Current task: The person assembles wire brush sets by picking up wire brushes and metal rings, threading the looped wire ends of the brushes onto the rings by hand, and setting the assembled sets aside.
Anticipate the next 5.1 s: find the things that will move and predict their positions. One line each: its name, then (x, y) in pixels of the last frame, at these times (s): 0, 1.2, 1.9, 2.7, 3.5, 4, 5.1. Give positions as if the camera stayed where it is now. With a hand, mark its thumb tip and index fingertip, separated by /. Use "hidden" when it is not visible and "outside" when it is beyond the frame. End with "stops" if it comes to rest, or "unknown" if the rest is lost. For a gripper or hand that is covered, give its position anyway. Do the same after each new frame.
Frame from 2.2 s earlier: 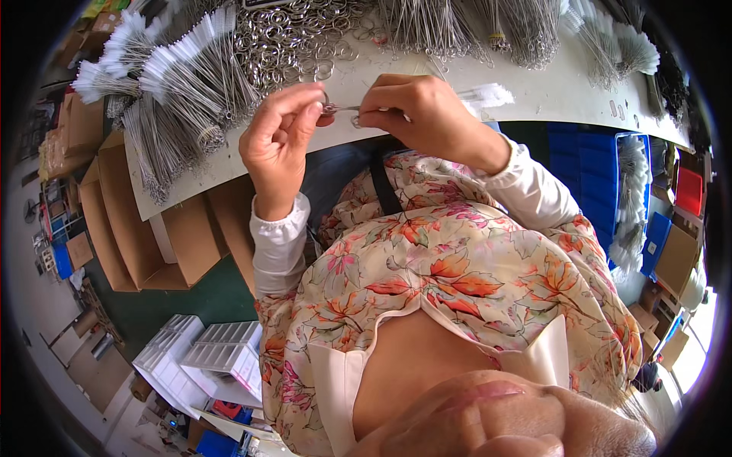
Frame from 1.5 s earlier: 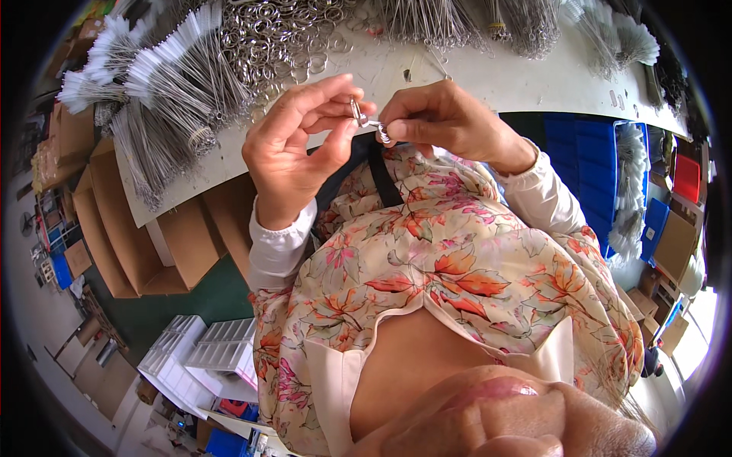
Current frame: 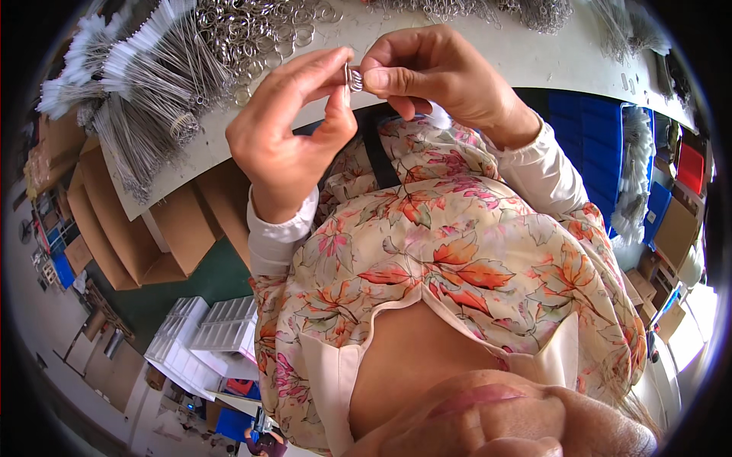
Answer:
metal ring: (347, 78) (347, 82) (298, 85) (226, 111) hidden hidden hidden
bunch of white-bristled wire brushes: (383, 89) (387, 98) (336, 106) (259, 156) (247, 172) hidden hidden
left hand: (333, 83)/(334, 52) (341, 71)/(332, 63) (262, 84)/(283, 62) (198, 125)/(217, 104) (265, 150)/(253, 141) (169, 236)/(171, 212) unknown
right hand: (368, 86)/(366, 91) (364, 79)/(363, 77) (348, 98)/(341, 92) (259, 111)/(255, 95) (320, 136)/(327, 144) (280, 134)/(291, 144) unknown

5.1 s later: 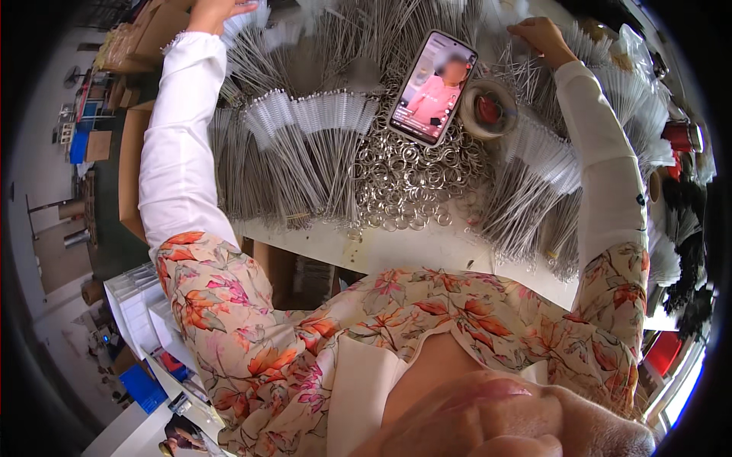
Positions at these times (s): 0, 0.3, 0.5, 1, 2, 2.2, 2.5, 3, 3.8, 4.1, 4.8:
bunch of white-bristled wire brushes: hidden hidden hidden hidden (182, 196) (201, 190) (214, 180) (206, 206) (224, 205) (221, 206) (215, 209)
left hand: outside (269, 42)/(256, 39) (269, 57)/(255, 51) (266, 27)/(262, 33) (186, 204)/(201, 186) (203, 201)/(220, 182) (217, 190)/(235, 173) (212, 214)/(227, 201) (226, 214)/(242, 204) unknown
right hand: (512, 28)/(522, 36) outside/(532, 6) (536, 1)/(543, 9) (543, 66)/(549, 66) (532, 31)/(525, 33) (534, 51)/(531, 50) (526, 59)/(531, 58) (530, 33)/(533, 34) (531, 42)/(531, 44) (541, 12)/(547, 16) (690, 126)/(685, 130)

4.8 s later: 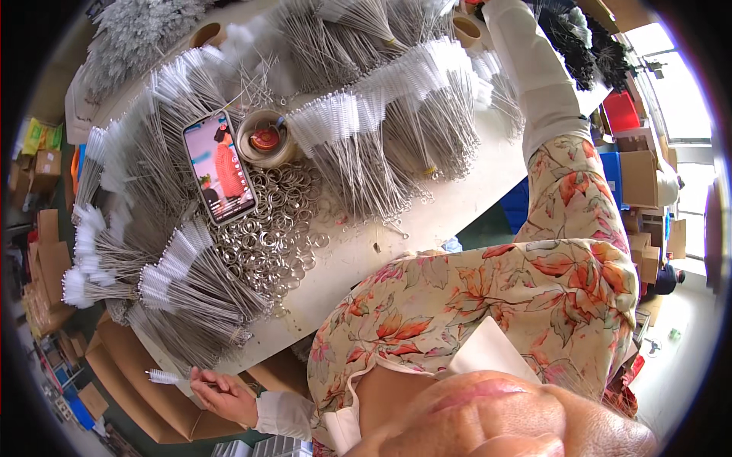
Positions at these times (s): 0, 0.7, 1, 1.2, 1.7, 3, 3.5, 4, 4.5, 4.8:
bunch of white-bristled wire brushes: (185, 380) (191, 382) (184, 331) (244, 227) (386, 236) (406, 233) (386, 259) (384, 272) (405, 242) (361, 275)
metal ring: hidden hidden hidden hidden hidden (266, 210) (319, 247) (332, 268) (328, 277) (316, 277)
left hand: (192, 383)/(195, 365) (205, 384)/(207, 366) (214, 338)/(222, 315) (293, 256)/(282, 246) (363, 257)/(353, 249) (286, 235)/(281, 236) (331, 277)/(324, 272) (334, 296)/(331, 287) (340, 310)/(339, 294) (337, 311)/(322, 301)
right hand: outside outside outside (281, 276)/(266, 277) (369, 193)/(357, 206) (385, 246)/(380, 242) (359, 299)/(354, 293) (364, 313)/(359, 307) (369, 306)/(361, 309) (362, 300)/(359, 301)

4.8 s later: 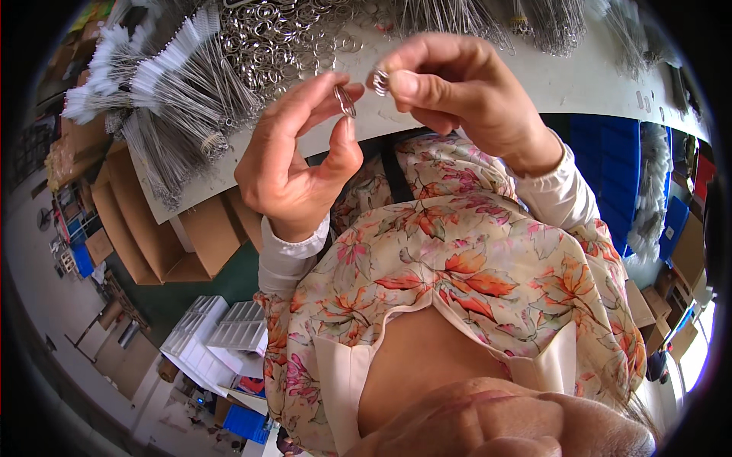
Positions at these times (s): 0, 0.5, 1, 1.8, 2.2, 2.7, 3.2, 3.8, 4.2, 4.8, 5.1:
bunch of white-bristled wire brushes: (406, 94) (385, 96) (369, 99) (438, 85) (445, 85) stops
metal ring: (344, 102) (349, 87) (324, 90) (365, 106) stops
bunch of white-bristled wire brushes: hidden hidden hidden hidden hidden hidden hidden hidden hidden (154, 80) (163, 104)
left hand: (345, 111)/(325, 77) (345, 102)/(335, 67) (323, 96)/(324, 68) (166, 145)/(166, 149) (168, 143)/(164, 148) (144, 157)/(147, 157) (216, 60)/(201, 72) (211, 76)/(209, 80) (201, 86)/(206, 91) (162, 107)/(163, 88) (170, 127)/(185, 108)
right hand: (393, 89)/(386, 98) (366, 85)/(366, 95) (358, 100)/(354, 101) (397, 104)/(385, 96) (395, 106)/(386, 96) (397, 105)/(390, 98) (396, 105)/(390, 99) outside unknown

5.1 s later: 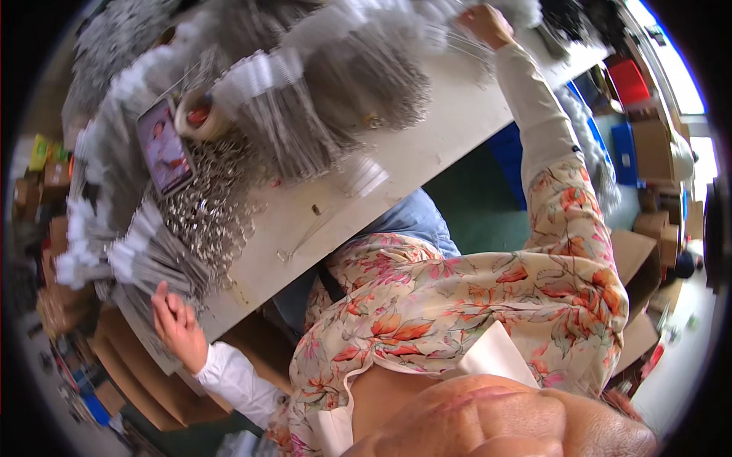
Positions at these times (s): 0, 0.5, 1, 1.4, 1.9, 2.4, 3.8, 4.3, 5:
bunch of white-bristled wire brushes: (334, 208) (334, 208) (334, 208) (334, 208) (334, 208) (334, 208) (316, 262) (305, 260) (280, 275)
metal ring: (282, 256) (282, 256) hidden hidden hidden (287, 241) (283, 258) (267, 250) (260, 258)
bunch of white-bristled wire brushes: (143, 280) (167, 277) (232, 269) (320, 217) (363, 237) (494, 139) (327, 267) (299, 266) (293, 266)
left hand: (154, 299)/(160, 281) (184, 298)/(198, 284) (252, 230)/(237, 224) (324, 232)/(306, 216) (322, 263)/(312, 254) (291, 245)/(277, 248) (276, 275)/(263, 255) (260, 264)/(242, 250) (249, 274)/(250, 259)
right hand: (461, 19)/(467, 19) outside (260, 257)/(233, 231) (308, 138)/(289, 152) (324, 249)/(325, 251) (433, 136)/(436, 135) (303, 264)/(303, 265) (276, 256)/(277, 256) (277, 270)/(275, 265)

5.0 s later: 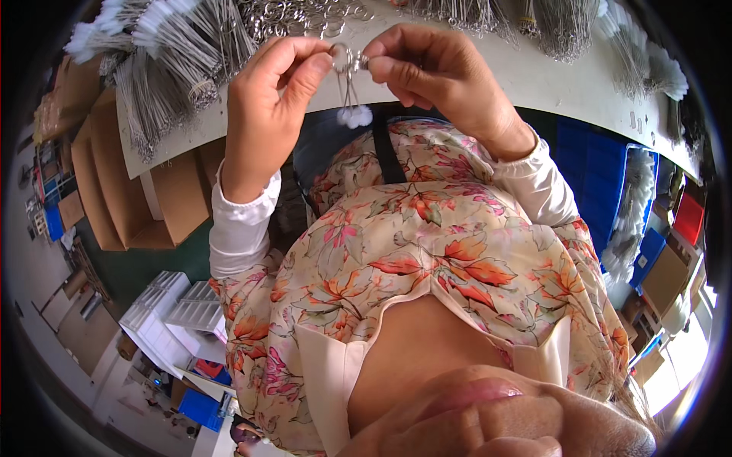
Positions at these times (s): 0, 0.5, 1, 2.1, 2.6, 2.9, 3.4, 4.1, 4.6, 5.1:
bunch of white-bristled wire brushes: (350, 91) (312, 126) (277, 146) hidden hidden hidden hidden hidden hidden hidden
metal ring: (341, 57) (309, 85) (261, 88) hidden hidden hidden hidden hidden hidden hidden
bunch of white-bristled wire brushes: (395, 78) (366, 95) (326, 122) hidden hidden hidden hidden hidden hidden hidden
left hand: (325, 58)/(333, 47) (277, 70)/(299, 66) (231, 95)/(249, 82) (278, 132)/(274, 121) (110, 24)/(129, 13) outside outside outside unknown
right hand: (375, 68)/(366, 67) (345, 93)/(340, 92) (294, 107)/(288, 97) (340, 145)/(338, 143) (356, 29)/(342, 28) outside outside unknown

